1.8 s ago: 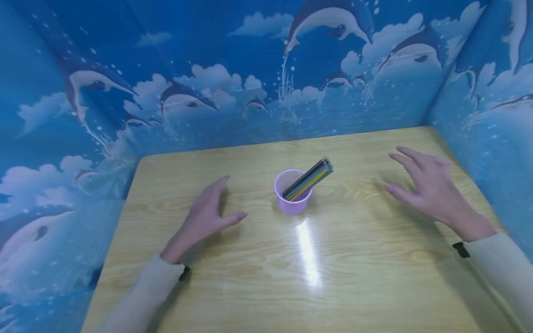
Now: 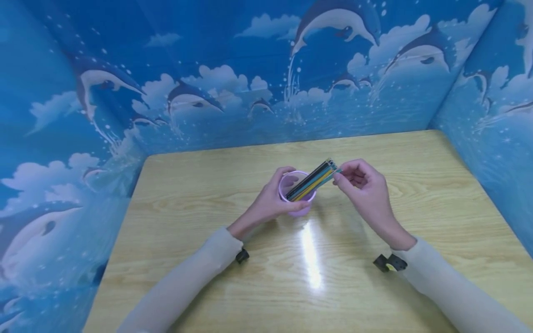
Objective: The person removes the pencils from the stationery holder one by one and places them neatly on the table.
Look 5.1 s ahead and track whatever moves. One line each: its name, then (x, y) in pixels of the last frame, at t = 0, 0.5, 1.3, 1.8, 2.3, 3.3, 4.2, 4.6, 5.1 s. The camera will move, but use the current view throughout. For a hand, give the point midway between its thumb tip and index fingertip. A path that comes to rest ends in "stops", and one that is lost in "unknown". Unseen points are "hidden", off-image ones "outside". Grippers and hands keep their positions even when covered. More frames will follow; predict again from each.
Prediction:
teal pencil: (319, 184) (327, 179) (357, 177) (348, 189) (347, 197) (350, 203) stops
yellow pencil: hidden hidden hidden hidden hidden hidden (313, 190) (313, 189) (331, 180)
right hand: (336, 174) (357, 159) (368, 140) (347, 156) (340, 168) (341, 165) (331, 180) (334, 177) (361, 159)

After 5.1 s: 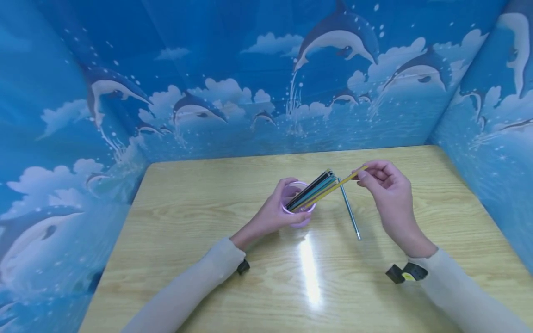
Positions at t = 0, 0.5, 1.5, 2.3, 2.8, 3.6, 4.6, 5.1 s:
yellow pencil: (331, 189) (361, 178) (366, 203) (360, 208) stops
right hand: (360, 170) (386, 151) (357, 168) (348, 180) (349, 179) (345, 180) (328, 193) (340, 187)

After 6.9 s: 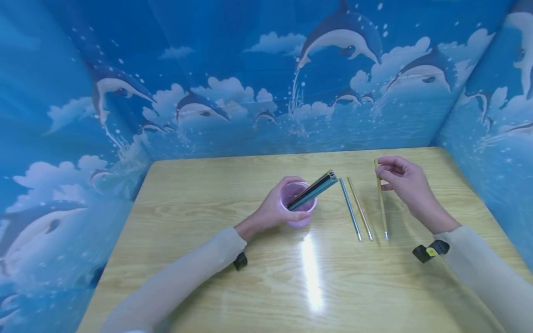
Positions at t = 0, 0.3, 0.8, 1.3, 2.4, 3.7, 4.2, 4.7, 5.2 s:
yellow pencil: (381, 200) (378, 205) (370, 207) stops
teal pencil: hidden hidden hidden hidden hidden (320, 194) (351, 180) (370, 185) (377, 196)
right hand: (376, 166) (368, 171) (357, 178) (357, 180) (356, 173) (339, 184) (373, 165) (381, 154) (374, 159)

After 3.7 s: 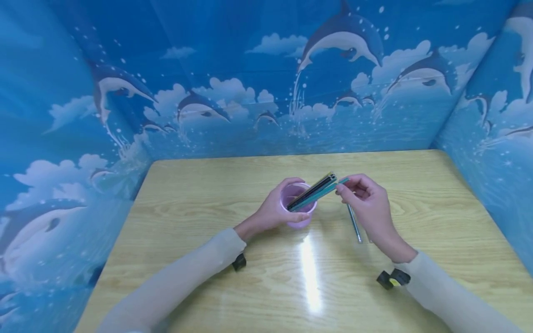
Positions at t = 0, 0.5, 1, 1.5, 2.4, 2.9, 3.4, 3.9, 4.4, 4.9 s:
teal pencil: (321, 194) (352, 180) (371, 186) (377, 197) (376, 207) stops
right hand: (340, 185) (373, 167) (382, 156) (375, 161) (364, 179) (364, 180) (367, 177) (359, 174) (332, 193) (329, 191)

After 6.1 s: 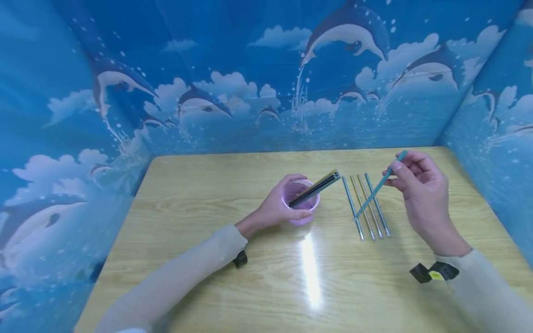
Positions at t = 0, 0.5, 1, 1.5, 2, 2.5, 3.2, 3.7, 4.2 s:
teal pencil: (380, 186) (391, 196) (393, 200) (388, 203) stops
right hand: (395, 162) (389, 163) (382, 168) (377, 175) (374, 176) (376, 176) (349, 180) (331, 185) (339, 183)

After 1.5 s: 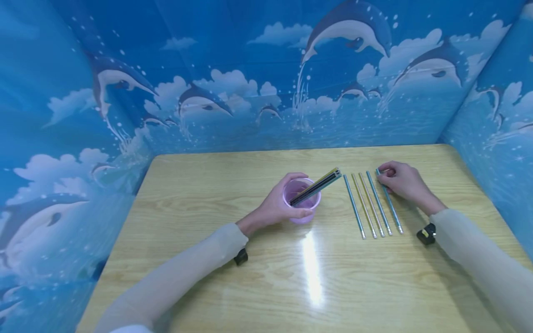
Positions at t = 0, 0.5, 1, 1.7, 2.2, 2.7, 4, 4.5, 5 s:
teal pencil: hidden hidden hidden hidden (318, 191) (323, 189) (398, 180) (405, 191) (401, 198)
right hand: (378, 174) (376, 174) (378, 174) (350, 179) (332, 184) (340, 181) (413, 153) (406, 156) (393, 167)

